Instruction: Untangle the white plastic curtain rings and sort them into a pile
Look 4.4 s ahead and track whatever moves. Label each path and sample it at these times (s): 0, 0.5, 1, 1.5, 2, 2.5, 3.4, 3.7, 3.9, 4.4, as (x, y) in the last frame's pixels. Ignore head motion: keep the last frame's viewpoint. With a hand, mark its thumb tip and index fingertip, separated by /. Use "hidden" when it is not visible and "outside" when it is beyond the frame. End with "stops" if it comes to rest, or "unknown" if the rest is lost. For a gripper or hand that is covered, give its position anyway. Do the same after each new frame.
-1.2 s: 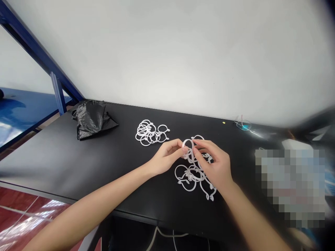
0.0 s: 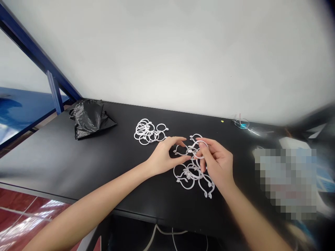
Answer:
white plastic curtain ring: (202, 149) (196, 156) (204, 167) (204, 161) (198, 158) (194, 152) (197, 151) (196, 151) (181, 132) (151, 135)
white plastic curtain ring: (181, 149) (181, 148) (181, 148) (178, 156) (175, 161) (171, 166) stops
left hand: (189, 159)/(188, 141) (190, 164)/(194, 161) (194, 177)/(200, 159) (185, 156)/(184, 150) (194, 178)/(195, 150) (185, 150)/(187, 150) (186, 150)/(189, 148) (188, 150)/(189, 150) (173, 133)/(173, 133) (151, 133)/(151, 133)
right hand: (199, 143)/(195, 141) (194, 148)/(186, 143) (190, 151)/(183, 148) (195, 145)/(194, 144) (192, 148)/(189, 149) (188, 157)/(189, 140) (190, 156)/(190, 143) (189, 156)/(189, 143) (198, 145)/(200, 129) (200, 135)/(201, 134)

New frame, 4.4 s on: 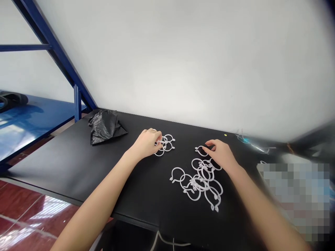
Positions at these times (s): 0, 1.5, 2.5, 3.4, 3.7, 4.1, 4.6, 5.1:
white plastic curtain ring: (202, 150) (194, 162) hidden hidden hidden hidden hidden hidden
white plastic curtain ring: (177, 174) (177, 174) (177, 174) (186, 160) (186, 157) (188, 162) (187, 164) hidden
left hand: (159, 142)/(159, 143) (196, 168)/(200, 156) (179, 158)/(178, 152) (184, 157)/(181, 155) (180, 157)/(175, 154) (188, 157)/(190, 159) (188, 164)/(183, 165) (175, 147)/(167, 141)
right hand: (204, 147)/(205, 146) (198, 162)/(196, 160) (199, 159)/(197, 158) (189, 168)/(192, 161) (192, 164)/(193, 165) (193, 167)/(192, 168) (191, 169)/(190, 165) (200, 162)/(198, 156)

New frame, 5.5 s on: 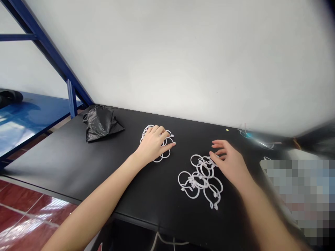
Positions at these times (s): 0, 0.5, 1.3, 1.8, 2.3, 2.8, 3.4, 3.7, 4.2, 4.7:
white plastic curtain ring: (214, 160) (213, 158) (205, 147) (193, 158) (191, 159) hidden hidden hidden hidden hidden
white plastic curtain ring: (196, 160) (196, 160) (196, 160) (196, 160) (196, 160) (196, 160) (193, 155) (196, 154) (190, 156) (187, 153)
left hand: (174, 143)/(168, 138) (180, 168)/(176, 159) (168, 156)/(164, 157) (196, 166)/(196, 154) (195, 165)/(195, 157) (165, 138)/(162, 133) (182, 153)/(185, 149) (192, 162)/(194, 152) (188, 150)/(185, 156) (186, 149)/(185, 150)
right hand: (210, 151)/(211, 144) (208, 155)/(206, 152) (206, 150)/(208, 147) (196, 160)/(198, 156) (198, 160)/(195, 159) (198, 154)/(197, 152) (198, 153)/(192, 154) (199, 154)/(195, 156) (194, 161)/(193, 154) (196, 160)/(193, 156)

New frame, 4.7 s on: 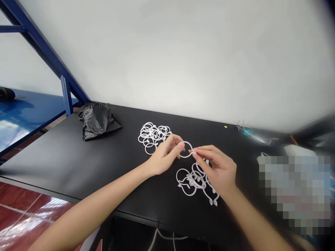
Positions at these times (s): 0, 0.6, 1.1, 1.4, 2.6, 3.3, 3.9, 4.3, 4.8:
white plastic curtain ring: (185, 149) (182, 156) hidden hidden hidden hidden hidden hidden hidden
white plastic curtain ring: hidden hidden (201, 159) (202, 158) (191, 147) (188, 155) (164, 134) hidden hidden
white plastic curtain ring: hidden hidden (204, 164) (204, 164) (204, 164) (204, 164) (204, 164) (204, 164) (202, 155)
left hand: (185, 146)/(184, 147) (191, 161)/(185, 154) (175, 147)/(171, 138) (170, 145)/(171, 137) (192, 162)/(192, 138) (193, 160)/(190, 153) (170, 138)/(169, 131) (162, 134)/(160, 131) (178, 146)/(181, 145)
right hand: (195, 156)/(192, 152) (191, 161)/(188, 159) (203, 150)/(203, 151) (204, 154)/(201, 155) (191, 156)/(193, 156) (195, 157)/(191, 154) (198, 150)/(198, 146) (199, 154)/(197, 151) (197, 154)/(194, 152)

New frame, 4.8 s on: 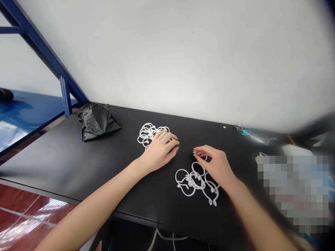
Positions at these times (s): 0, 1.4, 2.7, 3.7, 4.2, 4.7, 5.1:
white plastic curtain ring: (200, 155) (157, 132) hidden hidden hidden hidden hidden
white plastic curtain ring: (198, 169) (198, 169) (198, 166) (197, 155) (201, 157) stops
white plastic curtain ring: hidden hidden hidden (184, 164) (186, 161) (184, 160) (188, 153)
white plastic curtain ring: (182, 176) (182, 176) (182, 176) (184, 174) (188, 179) (185, 172) (179, 165)
white plastic curtain ring: hidden hidden hidden (181, 167) (184, 166) (180, 162) (181, 155)
left hand: (177, 147)/(180, 146) (163, 133)/(164, 125) (186, 171)/(184, 169) (182, 171)/(182, 169) (182, 161)/(181, 163) (178, 157)/(182, 157) (184, 151)/(182, 150)
right hand: (196, 154)/(193, 152) (201, 149)/(199, 145) (201, 161)/(193, 158) (202, 151)/(198, 148) (197, 153)/(193, 150) (195, 159)/(186, 161) (197, 152)/(190, 149)

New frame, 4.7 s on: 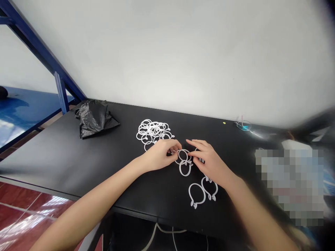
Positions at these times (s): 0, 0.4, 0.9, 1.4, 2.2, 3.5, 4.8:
white plastic curtain ring: (184, 155) (188, 149) (186, 148) (192, 146) (187, 147) stops
white plastic curtain ring: (185, 168) (179, 161) (180, 159) (180, 162) (178, 167) stops
white plastic curtain ring: (180, 158) (181, 151) (183, 150) (179, 147) (193, 156) (189, 161) (167, 134)
left hand: (177, 153)/(181, 153) (183, 147)/(182, 146) (185, 146)/(179, 147) (182, 144)/(176, 144) (186, 163)/(189, 166) (198, 171)/(200, 143) (173, 133)/(167, 131)
right hand: (194, 155)/(185, 157) (197, 148)/(190, 145) (179, 163)/(185, 160) (192, 148)/(196, 151) (191, 158)/(189, 155) (187, 153)/(187, 152) (198, 146)/(195, 140)

